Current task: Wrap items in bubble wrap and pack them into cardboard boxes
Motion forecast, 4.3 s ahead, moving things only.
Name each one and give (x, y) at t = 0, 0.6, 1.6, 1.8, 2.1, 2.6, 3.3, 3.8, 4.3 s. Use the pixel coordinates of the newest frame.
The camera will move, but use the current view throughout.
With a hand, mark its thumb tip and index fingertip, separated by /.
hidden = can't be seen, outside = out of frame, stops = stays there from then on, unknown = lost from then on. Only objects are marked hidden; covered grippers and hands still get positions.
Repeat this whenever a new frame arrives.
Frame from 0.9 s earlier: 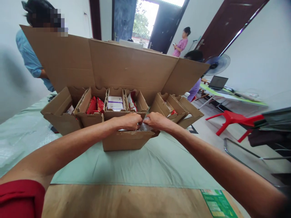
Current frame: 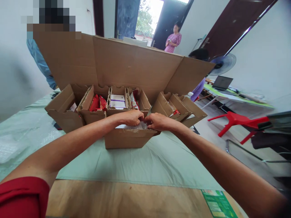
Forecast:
open cardboard box with white carton inside: (129, 135) (129, 135) (161, 150) (141, 152) (145, 158) (167, 159) (168, 132) (159, 120) (157, 111)
small bubble wrap bundle: (142, 125) (145, 126) (183, 153) (165, 155) (167, 162) (184, 162) (179, 139) hidden hidden
left hand: (136, 122)/(141, 123) (111, 123)/(111, 117) (125, 165)/(117, 141) (116, 168)/(107, 146) (122, 164)/(119, 146) (141, 152)/(141, 139) (137, 154)/(139, 145) (136, 155)/(140, 147) (137, 156)/(141, 149)
right hand: (148, 127)/(144, 126) (169, 135)/(165, 131) (175, 164)/(176, 149) (165, 170)/(167, 154) (166, 181)/(175, 164) (174, 176)/(192, 158) (163, 145)/(192, 143) (149, 136)/(166, 131) (146, 130)/(152, 121)

